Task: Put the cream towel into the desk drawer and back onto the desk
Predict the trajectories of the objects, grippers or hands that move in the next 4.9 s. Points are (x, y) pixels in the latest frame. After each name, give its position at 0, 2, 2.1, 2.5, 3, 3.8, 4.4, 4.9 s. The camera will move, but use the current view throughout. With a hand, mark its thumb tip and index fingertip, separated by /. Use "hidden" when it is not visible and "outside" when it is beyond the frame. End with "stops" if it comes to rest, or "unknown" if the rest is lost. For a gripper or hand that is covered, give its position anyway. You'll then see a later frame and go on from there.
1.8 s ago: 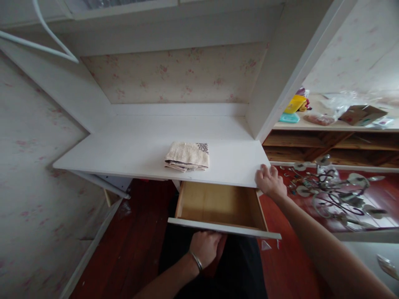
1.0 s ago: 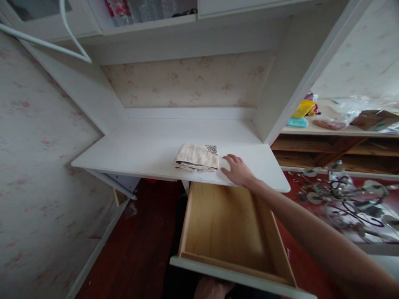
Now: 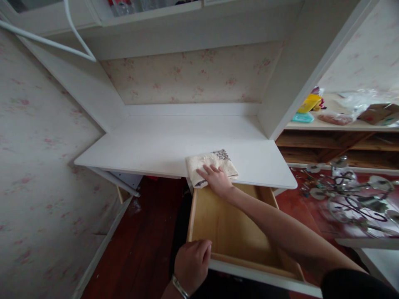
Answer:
cream towel with dark pattern: (211, 166) (242, 195) (243, 196) (247, 223) (249, 237) (215, 201) (234, 195) (245, 214)
right hand: (210, 177)/(197, 170) (246, 202)/(232, 189) (250, 204)/(234, 191) (254, 236)/(240, 227) (251, 246)/(235, 235) (207, 211)/(202, 200) (230, 196)/(223, 187) (247, 222)/(239, 213)

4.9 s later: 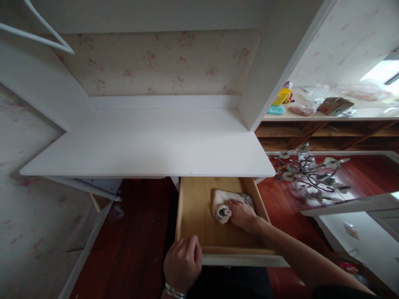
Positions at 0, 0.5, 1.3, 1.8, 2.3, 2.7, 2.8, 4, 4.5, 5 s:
cream towel with dark pattern: (231, 205) (221, 223) (196, 218) (191, 191) (199, 181) (225, 181) (234, 181) (240, 193) (231, 206) (218, 223)
left hand: (194, 242)/(197, 241) (194, 243)/(197, 241) (195, 249)/(197, 250) stops
right hand: (233, 213)/(225, 205) (217, 233)/(211, 226) (193, 214)/(189, 215) (192, 186)/(192, 183) (204, 170)/(202, 168) unknown

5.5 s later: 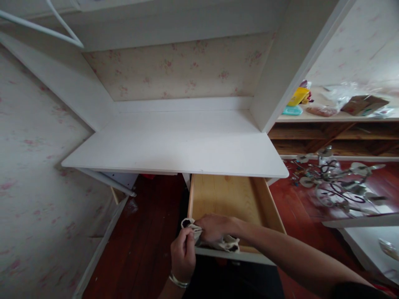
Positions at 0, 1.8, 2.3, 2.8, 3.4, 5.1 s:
cream towel with dark pattern: (212, 238) (211, 235) (238, 235) (279, 236) (276, 223) (339, 236)
wooden desk drawer with white front: (233, 216) (233, 216) (233, 216) (233, 216) (233, 216) (231, 194)
left hand: (192, 235)/(196, 235) (183, 231)/(188, 234) (194, 230)/(197, 230) (197, 229)/(200, 229) (199, 229)/(202, 229) (208, 202)/(211, 193)
right hand: (203, 241)/(202, 240) (210, 242)/(196, 243) (247, 245)/(230, 252) (290, 243)/(259, 230) (276, 235)/(252, 222) (353, 244)/(339, 236)

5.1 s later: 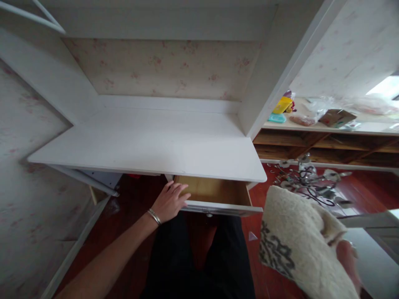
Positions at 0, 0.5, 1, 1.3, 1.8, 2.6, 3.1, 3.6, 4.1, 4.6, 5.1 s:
cream towel with dark pattern: (302, 239) (241, 217) (231, 201) (228, 193) (235, 188) (185, 184) (196, 191) (228, 191) (240, 186) (234, 136) (209, 150)
wooden desk drawer with white front: (213, 197) (207, 184) stops
left hand: (186, 205)/(190, 196) (189, 179)/(195, 169) (190, 175)/(193, 166) (181, 163)/(182, 155) unknown
right hand: (313, 247)/(302, 239) (248, 220)/(246, 215) (235, 201)/(236, 197) (233, 189)/(234, 186) (240, 186)/(241, 180) (185, 180)/(186, 175) (198, 188)/(200, 187) (228, 188)/(231, 184) (249, 188)/(248, 181) (243, 140)/(241, 132) (209, 156)/(209, 152)

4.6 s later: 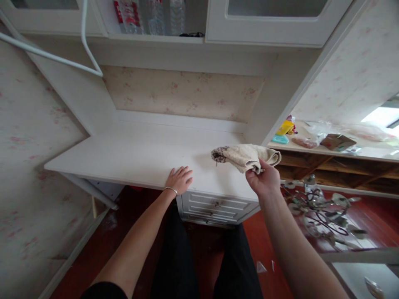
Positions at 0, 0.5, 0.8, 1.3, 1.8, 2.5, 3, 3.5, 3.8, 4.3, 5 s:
cream towel with dark pattern: (246, 156) (219, 167) (206, 161) (202, 164) stops
left hand: (192, 179)/(193, 172) (192, 179)/(193, 172) (188, 179)/(190, 175) (185, 180)/(185, 181) stops
right hand: (256, 161)/(254, 154) (220, 173)/(220, 169) (206, 166)/(207, 163) (213, 183)/(210, 184) (261, 188)/(262, 182) stops

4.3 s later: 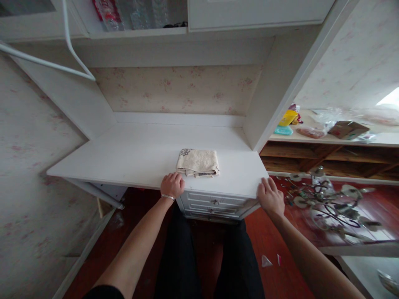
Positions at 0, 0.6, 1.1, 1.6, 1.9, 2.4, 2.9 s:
wooden desk drawer with white front: (214, 200) (214, 200) (214, 200) (214, 200) (214, 200) (216, 201) (220, 215)

